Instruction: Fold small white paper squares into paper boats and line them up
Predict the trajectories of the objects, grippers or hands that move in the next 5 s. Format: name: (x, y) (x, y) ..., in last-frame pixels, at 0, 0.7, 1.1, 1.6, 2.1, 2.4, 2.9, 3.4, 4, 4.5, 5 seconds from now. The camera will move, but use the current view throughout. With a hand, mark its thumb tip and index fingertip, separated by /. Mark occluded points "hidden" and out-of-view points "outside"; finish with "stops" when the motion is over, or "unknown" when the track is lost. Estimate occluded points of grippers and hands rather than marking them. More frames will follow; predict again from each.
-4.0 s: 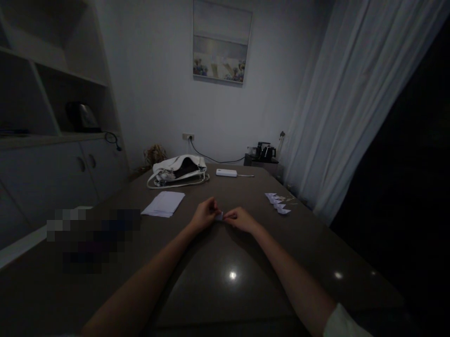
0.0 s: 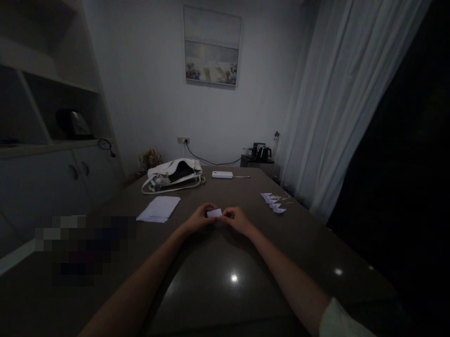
small folded white paper: (214, 213) (218, 212) (218, 212) (218, 213) (218, 212) (219, 212) (219, 211) (224, 214) (217, 210) (227, 212) (229, 210)
left hand: (219, 219)/(217, 210) (218, 218)/(215, 208) (218, 218)/(214, 207) (217, 217)/(213, 207) (216, 217)/(213, 207) (216, 218)/(212, 207) (216, 217)/(212, 207) (220, 221)/(219, 211) (213, 217)/(211, 206) (223, 221)/(222, 210) (226, 220)/(227, 224)

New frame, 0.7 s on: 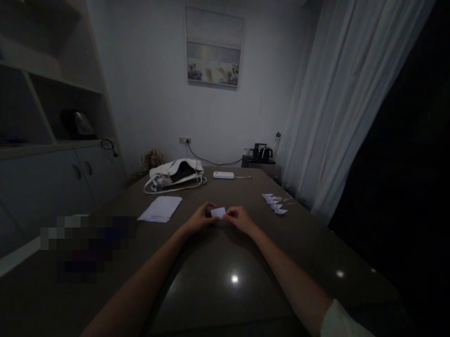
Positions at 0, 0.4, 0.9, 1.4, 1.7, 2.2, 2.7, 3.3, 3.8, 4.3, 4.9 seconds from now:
small folded white paper: (219, 213) (219, 212) (219, 213) (219, 212) (220, 213) (220, 211) (225, 214) (218, 210) (228, 212) (230, 210) (225, 208)
left hand: (219, 218)/(216, 209) (219, 218)/(215, 208) (218, 218)/(214, 207) (217, 218)/(214, 207) (217, 218)/(213, 207) (217, 218)/(214, 207) (221, 221)/(220, 211) (214, 217)/(212, 206) (225, 221)/(223, 210) (227, 221)/(228, 224) (222, 216)/(222, 220)
right hand: (223, 216)/(225, 219) (224, 215)/(226, 219) (223, 215)/(226, 219) (224, 215)/(226, 218) (224, 215)/(227, 218) (224, 215)/(225, 218) (221, 221)/(221, 218) (227, 215)/(227, 215) (221, 215)/(226, 222) (222, 213)/(224, 219) (225, 206)/(233, 218)

